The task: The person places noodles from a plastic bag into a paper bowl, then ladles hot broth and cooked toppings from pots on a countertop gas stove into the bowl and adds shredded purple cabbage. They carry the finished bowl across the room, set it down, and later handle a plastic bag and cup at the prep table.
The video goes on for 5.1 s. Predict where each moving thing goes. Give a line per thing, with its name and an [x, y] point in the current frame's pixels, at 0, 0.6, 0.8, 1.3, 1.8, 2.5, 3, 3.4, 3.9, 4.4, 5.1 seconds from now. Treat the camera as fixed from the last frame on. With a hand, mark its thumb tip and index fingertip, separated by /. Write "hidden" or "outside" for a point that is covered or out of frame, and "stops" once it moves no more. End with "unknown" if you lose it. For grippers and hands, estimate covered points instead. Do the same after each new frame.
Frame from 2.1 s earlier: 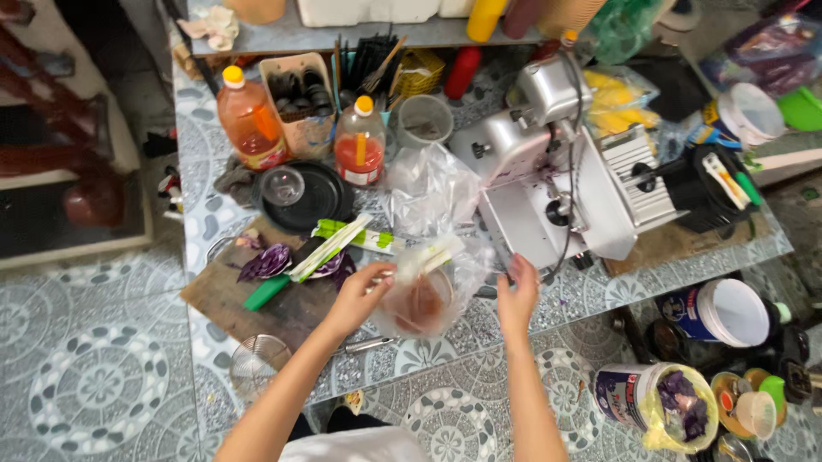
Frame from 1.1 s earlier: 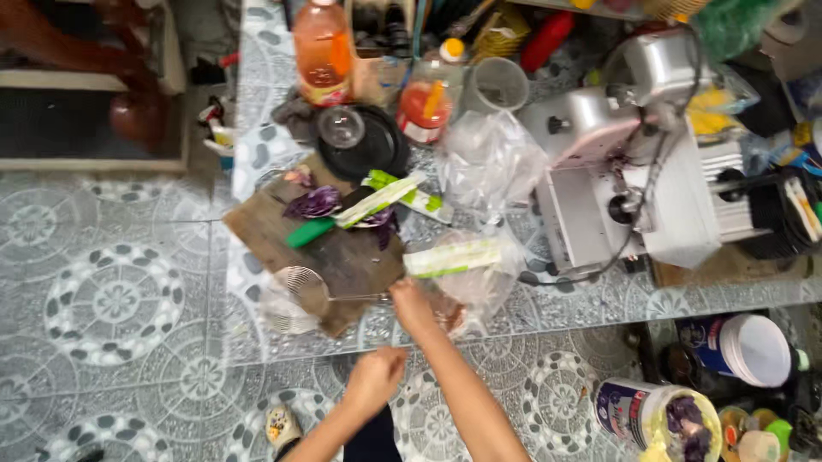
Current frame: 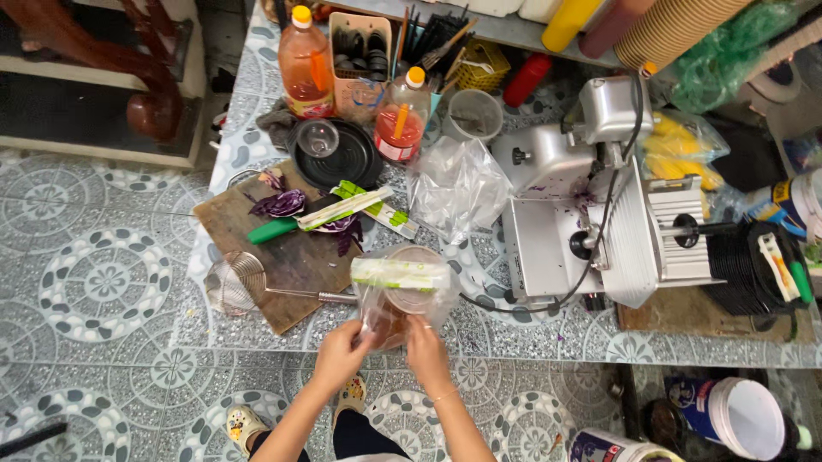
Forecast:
clear plastic takeaway bag with contents: [405, 293] [404, 288] [407, 293] [409, 290] [410, 272] [413, 275] [421, 273] [428, 276] [429, 276] [414, 267] [414, 267]
small pouch of red-brown sauce: [387, 326] [398, 325] [391, 326] [392, 315] [420, 253] [416, 277] stops
left hand: [376, 333]/[364, 334] [385, 311]/[371, 320] [372, 300]/[362, 307] [369, 293]/[364, 295] [383, 288]/[376, 289] [388, 282]/[383, 289] [401, 274]/[396, 271] [388, 260]/[384, 250] [399, 263]/[395, 248] [357, 274]/[356, 258] [253, 377]/[259, 375]
right hand: [411, 330]/[408, 311] [412, 321]/[411, 316] [413, 322]/[415, 320] [426, 301]/[427, 298] [443, 247]/[447, 248] [432, 302]/[437, 300] [442, 283]/[458, 273] [483, 259]/[479, 253] [478, 267]/[478, 242] [489, 279]/[493, 265] [299, 289]/[296, 278]

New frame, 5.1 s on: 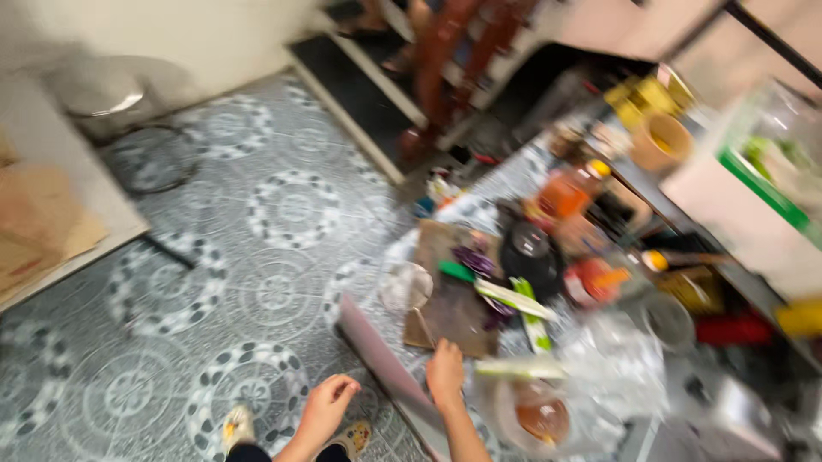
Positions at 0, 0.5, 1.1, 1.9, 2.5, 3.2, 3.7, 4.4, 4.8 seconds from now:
wire skimmer with metal handle: [420, 314] outside outside outside outside outside outside outside outside
left hand: [362, 376]/[363, 378] [36, 414]/[53, 401] outside outside outside unknown
right hand: [436, 344]/[440, 334] [88, 401]/[80, 386] outside outside outside outside outside outside outside

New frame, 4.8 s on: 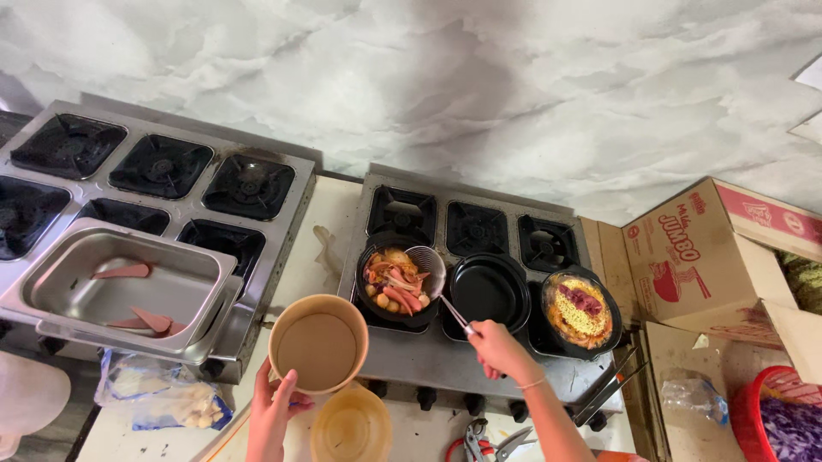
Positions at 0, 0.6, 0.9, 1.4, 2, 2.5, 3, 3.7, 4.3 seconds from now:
brown paper bowl: [319, 345] [348, 324] [345, 320] [349, 310] [346, 339] [340, 341] [331, 339] [339, 320] [343, 294]
left hand: [293, 372]/[278, 353] [330, 341]/[307, 324] [330, 339]/[303, 321] [335, 332]/[303, 312] [325, 371]/[300, 344] [319, 374]/[291, 350] [312, 369]/[284, 350] [326, 337]/[295, 321] [334, 314]/[301, 291]
right hand: [471, 336]/[471, 345] [453, 338]/[453, 349] [463, 342]/[462, 350] [462, 348]/[462, 344] outside outside/[417, 461] [410, 318]/[411, 288] [462, 344]/[466, 348] [461, 348]/[455, 354]

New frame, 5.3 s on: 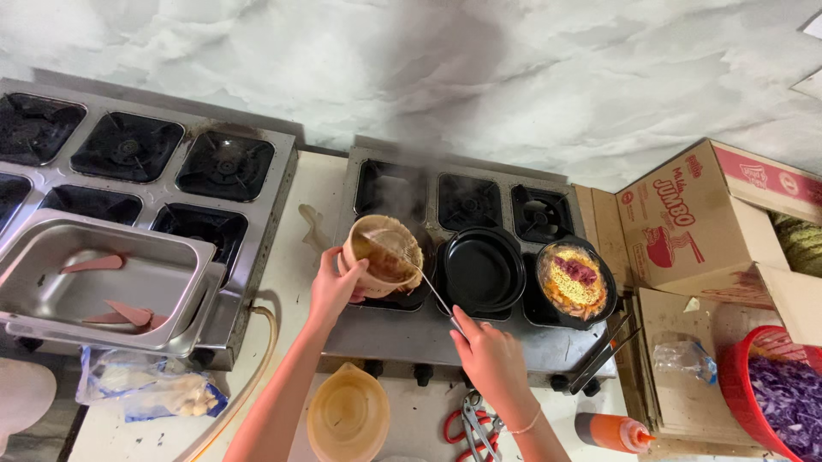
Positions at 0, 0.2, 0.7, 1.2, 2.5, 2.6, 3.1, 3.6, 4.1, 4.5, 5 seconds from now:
wire skimmer with metal handle: [420, 272] [424, 255] [425, 279] [426, 272] [436, 250] [442, 247] [427, 265] [424, 274] [422, 280] [418, 284] [432, 270]
brown paper bowl: [381, 257] [375, 262] [374, 223] [333, 238] [367, 261] [347, 264] [316, 285] [310, 289] [317, 289] [322, 289] [333, 272]
cooked noodles with sausage slices: [384, 259] [378, 262] [385, 224] [364, 239] [366, 263] [349, 266] [316, 287] [308, 290] [314, 291] [319, 291] [333, 272]
left hand: [365, 262]/[341, 248] [350, 271]/[334, 255] [334, 226]/[328, 211] [322, 252]/[293, 224] [342, 289]/[331, 275] [327, 294]/[314, 279] [297, 316]/[282, 300] [292, 316]/[273, 300] [302, 313]/[278, 298] [304, 315]/[280, 298] [319, 298]/[288, 273]
right hand: [454, 334]/[455, 309] [472, 334]/[473, 305] [453, 334]/[444, 322] [463, 329]/[449, 321] [480, 331]/[484, 307] [483, 323]/[485, 300] [465, 306]/[466, 302] [459, 315]/[461, 322] [449, 322]/[450, 332] [450, 326]/[452, 343] [470, 320]/[467, 336]

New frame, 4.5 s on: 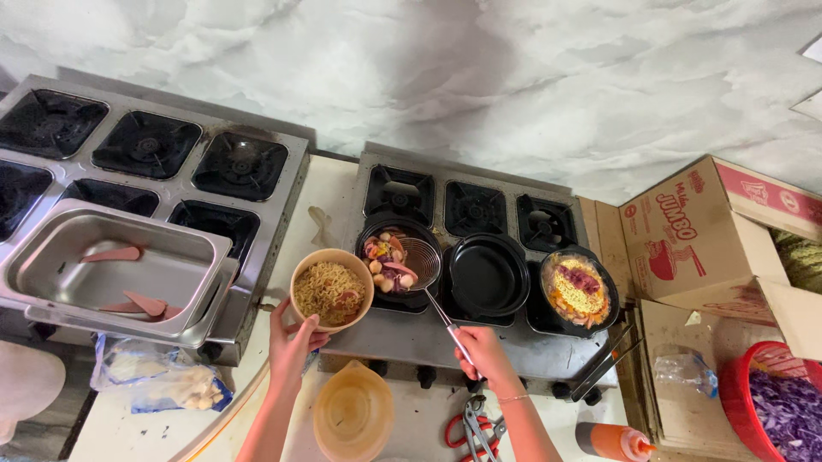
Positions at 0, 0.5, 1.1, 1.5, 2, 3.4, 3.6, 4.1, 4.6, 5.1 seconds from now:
wire skimmer with metal handle: [425, 289] [440, 275] [436, 264] [463, 247] [439, 249] [451, 358] [442, 362] [450, 356] [412, 364] [439, 276]
brown paper bowl: [331, 290] [344, 273] [389, 259] [391, 264] [387, 273] [338, 286] [340, 291] [333, 299] [330, 301] [325, 299]
cooked noodles with sausage slices: [329, 291] [344, 273] [390, 263] [396, 268] [389, 274] [344, 283] [346, 288] [338, 296] [337, 297] [330, 295]
left hand: [314, 315]/[290, 297] [330, 298]/[300, 273] [367, 278]/[351, 260] [360, 277]/[357, 259] [351, 269]/[354, 253] [311, 314]/[309, 297] [311, 322]/[310, 302] [301, 332]/[298, 307] [299, 332]/[295, 308] [295, 330]/[292, 310]
right hand: [456, 332]/[457, 348] [476, 326]/[473, 341] [479, 340]/[482, 314] [503, 333]/[507, 309] [477, 307]/[464, 303] [462, 413]/[457, 409] [461, 418]/[452, 417] [457, 417]/[456, 413] [439, 427]/[430, 423] [466, 346]/[470, 327]

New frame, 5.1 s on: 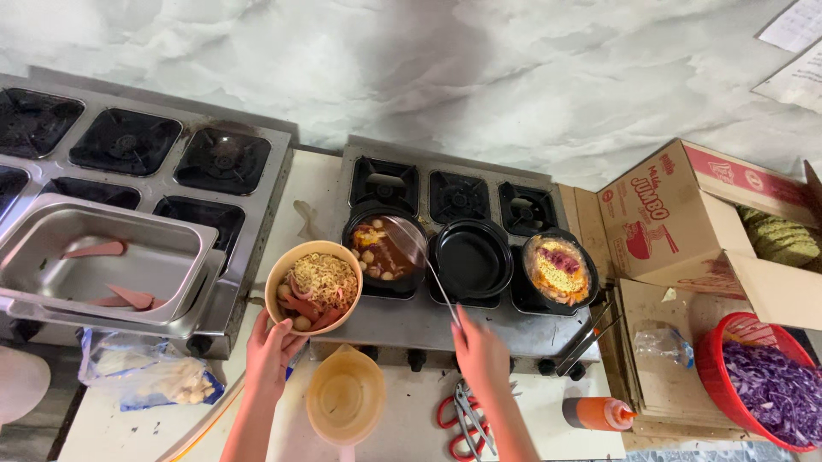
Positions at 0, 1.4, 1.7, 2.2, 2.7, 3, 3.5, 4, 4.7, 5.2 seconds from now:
wire skimmer with metal handle: [426, 261] [404, 274] [401, 272] [431, 231] [430, 248] [431, 243] [424, 238] [428, 234] [429, 239] [447, 232]
brown paper bowl: [315, 287] [310, 295] [316, 287] [344, 247] [385, 246] [384, 250] [396, 263] [388, 280] [390, 280] [376, 272]
cooked noodles with sausage slices: [320, 284] [314, 292] [316, 284] [345, 247] [369, 255] [384, 260] [409, 268] [399, 287] [403, 286] [389, 278]
corn piece with fish balls and purple cabbage: [370, 240] [370, 255] [371, 249] [399, 196] [384, 238] [378, 258] [381, 263] [371, 277] [373, 277] [359, 273]
left hand: [287, 318]/[282, 299] [287, 320]/[276, 309] [295, 309]/[275, 298] [329, 268]/[301, 254] [362, 257]/[349, 247] [357, 263]/[353, 251] [355, 256]/[362, 263] [347, 266]/[353, 272] [351, 265]/[357, 270] [337, 265]/[345, 269]
right hand: [455, 327]/[459, 308] [437, 309]/[433, 314] [440, 307]/[435, 321] [477, 285]/[465, 292] [478, 312]/[480, 288] [490, 316]/[491, 292] [471, 288]/[462, 283] [480, 280]/[465, 276] [478, 292]/[465, 285] [485, 298]/[479, 282]

